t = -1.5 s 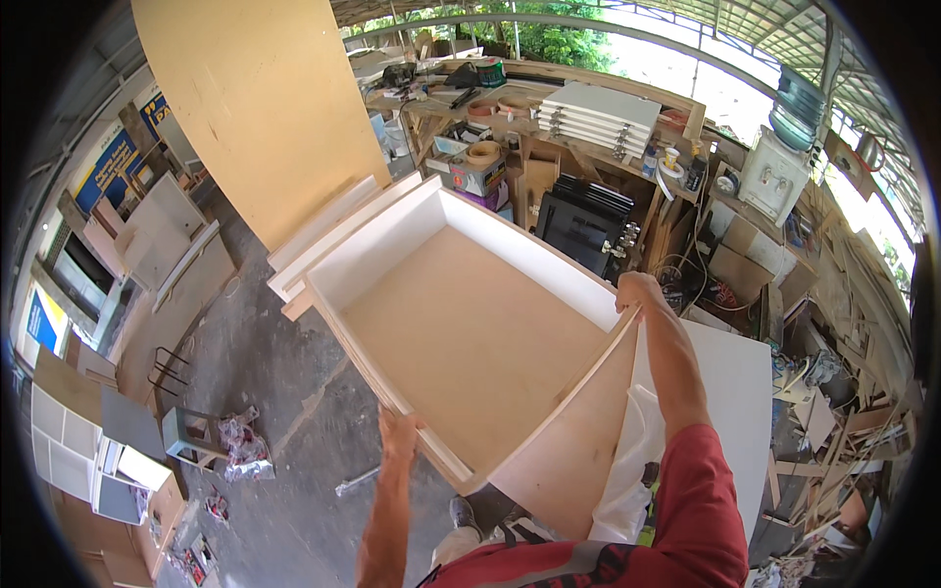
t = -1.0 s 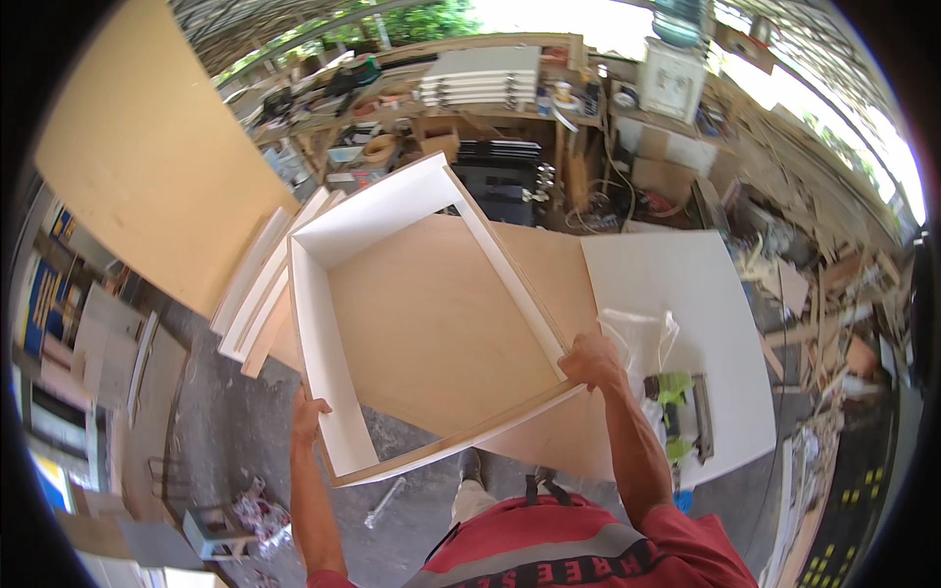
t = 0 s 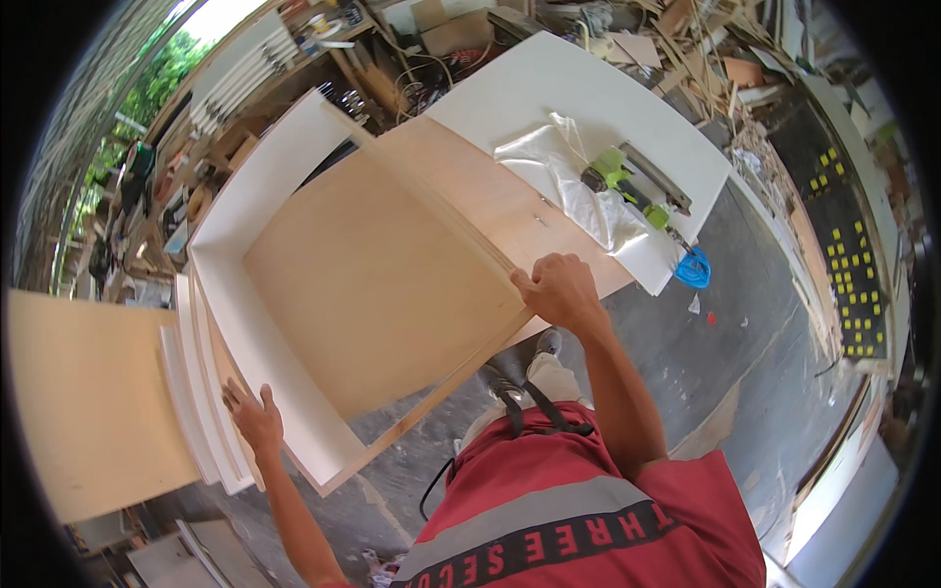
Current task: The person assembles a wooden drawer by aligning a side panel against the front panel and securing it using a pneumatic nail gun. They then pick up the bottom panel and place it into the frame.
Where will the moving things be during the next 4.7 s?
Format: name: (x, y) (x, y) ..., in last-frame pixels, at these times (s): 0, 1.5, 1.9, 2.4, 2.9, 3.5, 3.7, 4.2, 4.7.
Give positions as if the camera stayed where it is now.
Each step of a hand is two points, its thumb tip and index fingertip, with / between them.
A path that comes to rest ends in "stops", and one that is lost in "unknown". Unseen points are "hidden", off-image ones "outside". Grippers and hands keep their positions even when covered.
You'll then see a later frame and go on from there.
white-lined wooden drawer frame: (353, 294) (434, 251) (476, 245) (479, 244) (456, 251) (475, 242) (470, 242) (454, 247) (462, 254)
green pneumatic nail gun: (635, 187) (635, 187) (635, 187) (635, 187) (635, 187) (635, 187) (635, 187) (648, 190) (695, 339)
left hand: (257, 385)/(232, 374) (516, 343)/(525, 302) (501, 343)/(523, 301) (500, 342)/(522, 301) (500, 342)/(522, 301) (523, 338)/(525, 299) (520, 337)/(523, 297) (507, 333)/(524, 298) (514, 336)/(524, 298)
right hand: (525, 279)/(545, 291) (511, 336)/(522, 310) (545, 330)/(554, 314) (536, 330)/(546, 290) (517, 336)/(522, 307) (649, 232)/(654, 230) (650, 203)/(653, 188) (630, 208)/(656, 207) (683, 365)/(678, 357)

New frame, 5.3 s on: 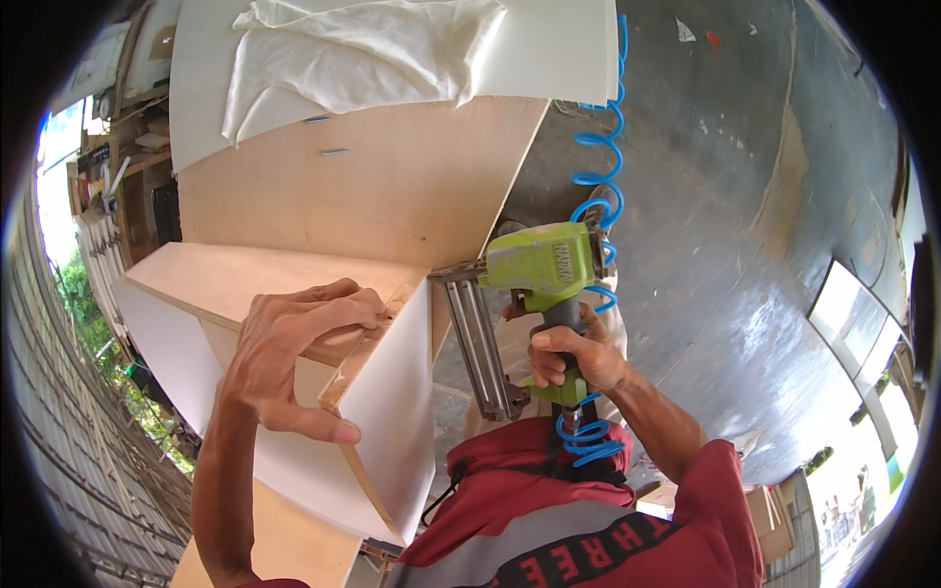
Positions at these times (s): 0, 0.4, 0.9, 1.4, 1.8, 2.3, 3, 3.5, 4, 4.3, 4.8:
right hand: (536, 336)/(516, 320) (537, 333)/(513, 320) (540, 327)/(528, 312) (538, 329)/(518, 311) (535, 328)/(518, 316) (533, 327)/(510, 315) (530, 337)/(529, 330) (530, 344)/(531, 338) (532, 341)/(503, 325) (530, 342)/(505, 327) (542, 352)/(540, 349)

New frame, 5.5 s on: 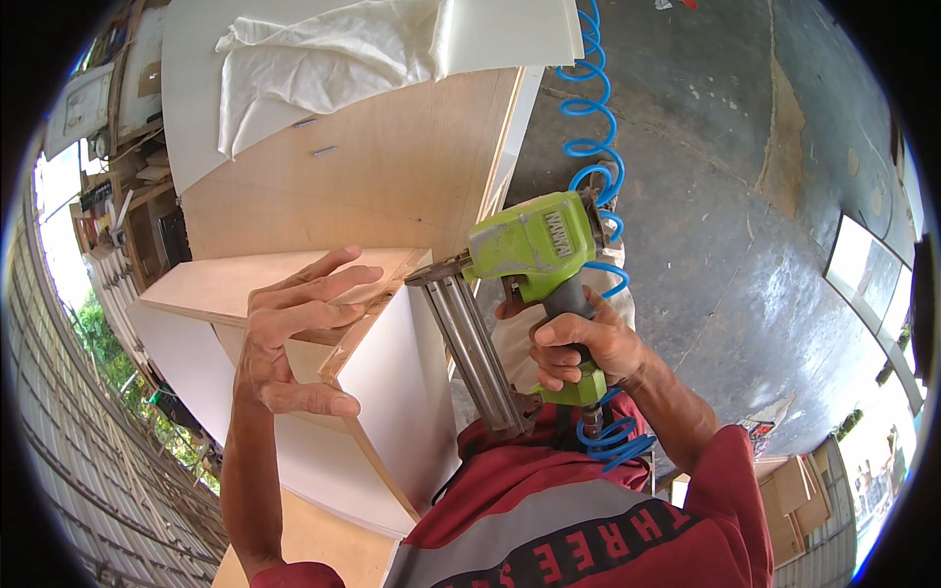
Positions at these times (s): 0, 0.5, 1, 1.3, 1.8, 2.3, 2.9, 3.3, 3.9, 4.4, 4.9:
white-lined wooden drawer frame: (297, 376) (297, 377) (297, 378) (297, 377) (295, 377) (298, 379) (286, 375) (286, 376) (283, 374) (281, 390) (256, 394)
green pneumatic nail gun: (520, 290) (520, 291) (526, 303) (519, 304) (519, 306) (527, 314) (518, 329) (518, 329) (519, 335) (593, 284) (655, 0)
left hand: (356, 416)/(353, 320) (361, 415)/(352, 320) (357, 419)/(350, 322) (357, 423)/(355, 322) (361, 421)/(353, 328) (363, 415)/(346, 328) (373, 416)/(355, 294) (372, 416)/(349, 274) (377, 412)/(335, 243) (367, 405)/(374, 298) (391, 355)/(402, 290)
right hand: (539, 330)/(524, 319) (537, 333)/(508, 319) (545, 352)/(516, 328) (541, 359)/(515, 330) (536, 360)/(506, 339) (545, 368)/(510, 345) (540, 390)/(506, 360) (542, 392)/(510, 364) (533, 401)/(508, 373) (584, 341)/(562, 301) (704, 79)/outside

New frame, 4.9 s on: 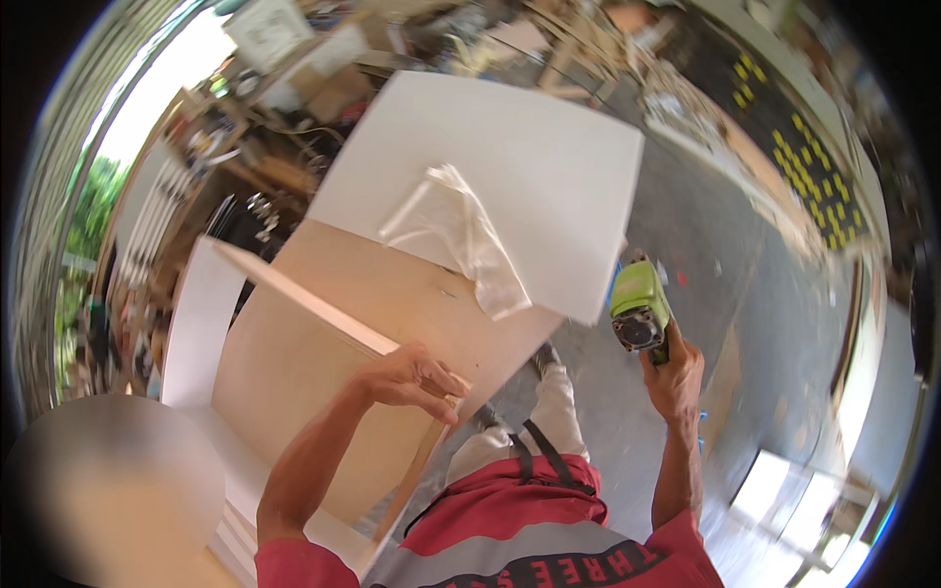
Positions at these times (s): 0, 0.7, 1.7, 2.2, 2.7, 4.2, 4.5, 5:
white-lined wooden drawer frame: (301, 397) (284, 412) (290, 427) (304, 485) (303, 482) (322, 499) (338, 558) outside
green pneumatic nail gun: (641, 312) (557, 180) stops
left hand: (449, 422)/(462, 395) (375, 511)/(345, 526) (379, 512)/(381, 511) outside/(366, 585) (433, 525)/(429, 507) outside outside outside
right hand: (645, 349)/(661, 313) (547, 204)/(564, 172) (404, 380)/(384, 334) (453, 502)/(427, 463) (364, 425)/(363, 423) (359, 358)/(364, 351) (449, 427)/(445, 405) (600, 515)/(592, 495)

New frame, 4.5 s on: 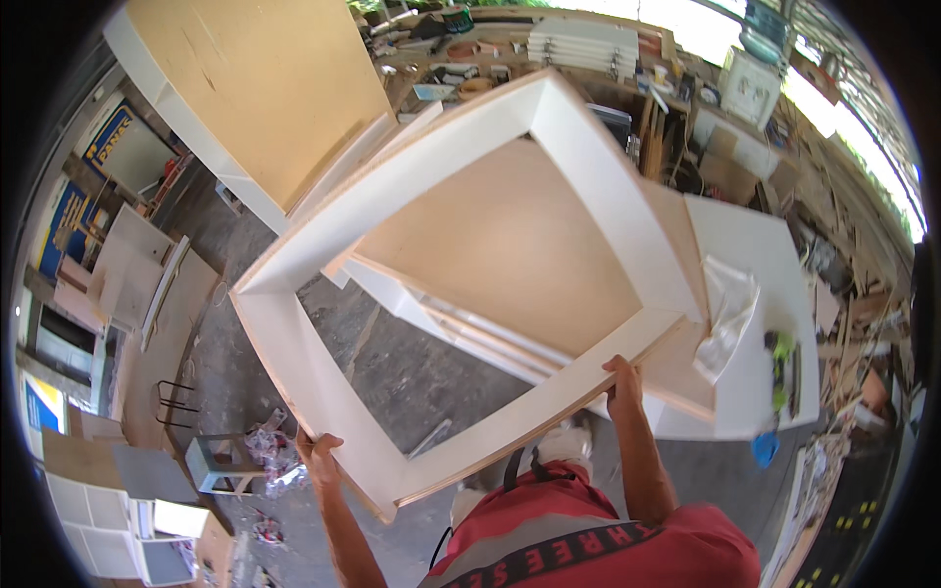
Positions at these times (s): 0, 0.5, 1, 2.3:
white-lined wooden drawer frame: (470, 287) (442, 421) (478, 549) (461, 436)
left hand: (334, 440)/(325, 415) (281, 458)/(283, 439) (332, 488)/(343, 468) (395, 389)/(393, 383)
right hand: (606, 364)/(612, 357) (538, 538)/(554, 522) outside (494, 497)/(495, 506)

